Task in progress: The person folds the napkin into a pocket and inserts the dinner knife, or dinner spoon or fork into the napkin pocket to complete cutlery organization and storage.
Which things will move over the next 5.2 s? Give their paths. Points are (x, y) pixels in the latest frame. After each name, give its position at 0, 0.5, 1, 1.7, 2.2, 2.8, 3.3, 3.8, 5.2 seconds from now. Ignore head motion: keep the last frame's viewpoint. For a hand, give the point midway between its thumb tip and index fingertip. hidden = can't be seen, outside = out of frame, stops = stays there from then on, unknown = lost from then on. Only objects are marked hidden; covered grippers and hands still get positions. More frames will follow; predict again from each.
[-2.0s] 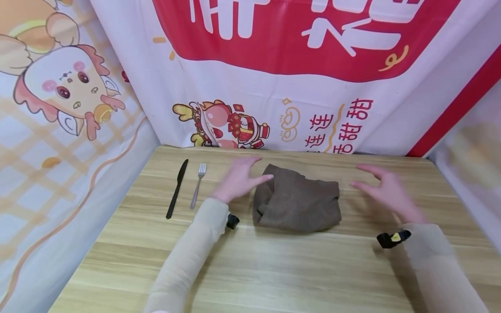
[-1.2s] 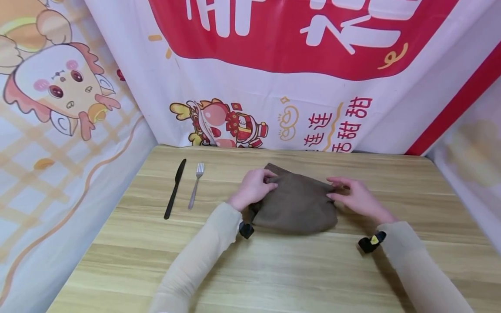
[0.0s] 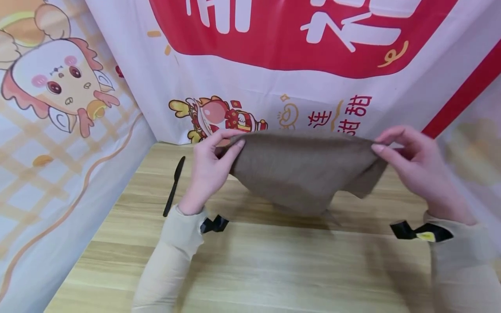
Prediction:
brown cloth napkin: (304, 170) (302, 199) (299, 207) (299, 199) (294, 198) (294, 200) (294, 197) (300, 202) (295, 226)
left hand: (240, 138) (243, 140) (232, 167) (226, 174) (223, 181) (220, 210) (225, 201) (212, 182) (201, 234)
right hand: (372, 145) (342, 149) (357, 191) (381, 170) (364, 178) (349, 224) (345, 209) (377, 187) (375, 247)

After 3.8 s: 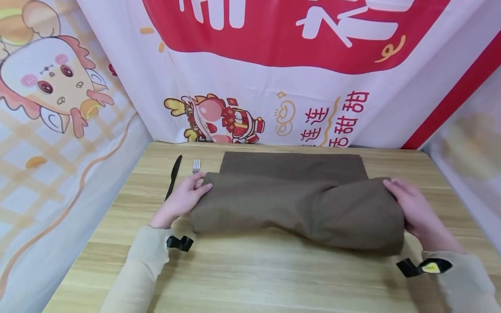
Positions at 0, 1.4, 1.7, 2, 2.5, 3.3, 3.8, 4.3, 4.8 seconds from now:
brown cloth napkin: (296, 200) (291, 223) (293, 224) (292, 219) (291, 215) (291, 216) (292, 217) stops
left hand: (208, 181) (198, 233) (221, 204) (234, 211) (233, 206) (247, 229) (246, 229) (240, 230) unknown
right hand: (373, 184) (371, 244) (364, 205) (342, 206) (342, 201) (382, 251) (383, 250) unknown

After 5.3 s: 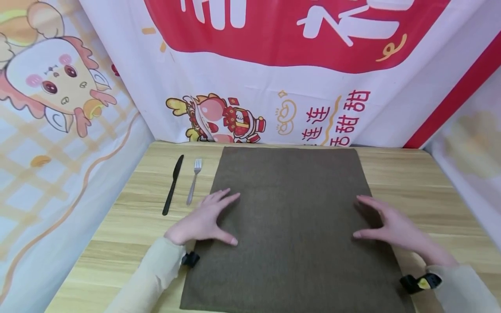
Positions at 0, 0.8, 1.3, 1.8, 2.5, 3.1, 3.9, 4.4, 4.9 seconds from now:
brown cloth napkin: (293, 221) (292, 219) (292, 220) (292, 219) (291, 220) (292, 218) (295, 211) (294, 189) (290, 185)
left hand: (234, 216) (221, 148) (222, 152) (220, 153) (219, 151) (221, 159) (217, 133) (212, 118) (207, 121)
right hand: (351, 214) (360, 153) (354, 156) (352, 158) (354, 155) (363, 146) (368, 136) (378, 124) (382, 126)

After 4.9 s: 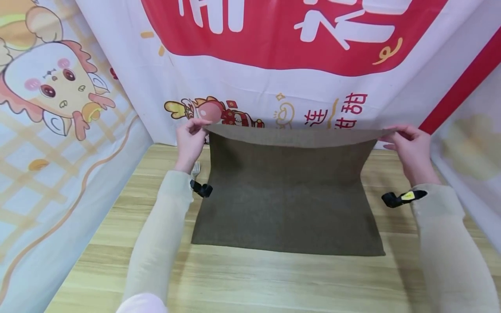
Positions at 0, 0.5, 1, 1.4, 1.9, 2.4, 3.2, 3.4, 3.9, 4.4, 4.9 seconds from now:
brown cloth napkin: (288, 187) (288, 198) (288, 205) (288, 208) (288, 210) (288, 212) (288, 213) (288, 213) (288, 213) (287, 209) (286, 206)
left hand: (206, 124) (206, 154) (204, 182) (199, 198) (195, 218) (197, 227) (201, 183) (203, 175) (207, 173) (206, 168) (207, 168)
right hand: (379, 129) (374, 157) (371, 185) (376, 199) (380, 219) (377, 232) (375, 195) (370, 184) (360, 185) (358, 181) (354, 170)

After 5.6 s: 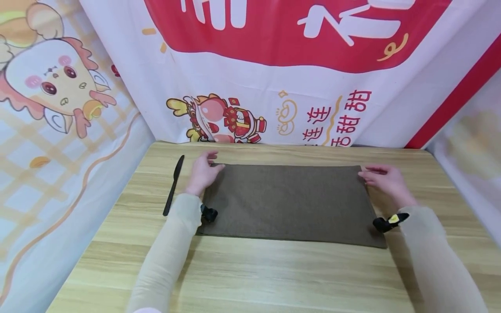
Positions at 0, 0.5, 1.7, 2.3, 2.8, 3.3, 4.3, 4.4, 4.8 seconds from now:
brown cloth napkin: (287, 202) (287, 202) (287, 202) (287, 202) (286, 203) (287, 203) (302, 206) (303, 206) (310, 207)
left hand: (218, 158) (253, 159) (334, 155) (341, 169) (346, 170) (349, 168) (343, 157) stops
right hand: (357, 169) (364, 182) (373, 209) (372, 218) (370, 225) (373, 232) (382, 231) (383, 229) (392, 228)

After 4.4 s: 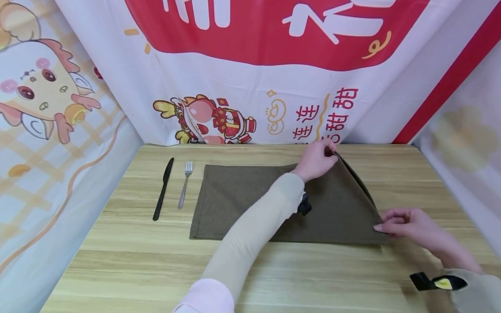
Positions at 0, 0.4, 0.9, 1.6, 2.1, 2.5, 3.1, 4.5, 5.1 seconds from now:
brown cloth napkin: (294, 205) (301, 206) (323, 206) (307, 206) (285, 202) (273, 199) (265, 197) (265, 201) (265, 207)
left hand: (332, 155) (333, 153) (337, 146) (304, 141) (276, 134) (259, 131) (230, 159) (227, 167) (226, 168)
right hand: (374, 225) (382, 223) (409, 214) (354, 210) (312, 205) (291, 196) (239, 218) (227, 224) (289, 161)

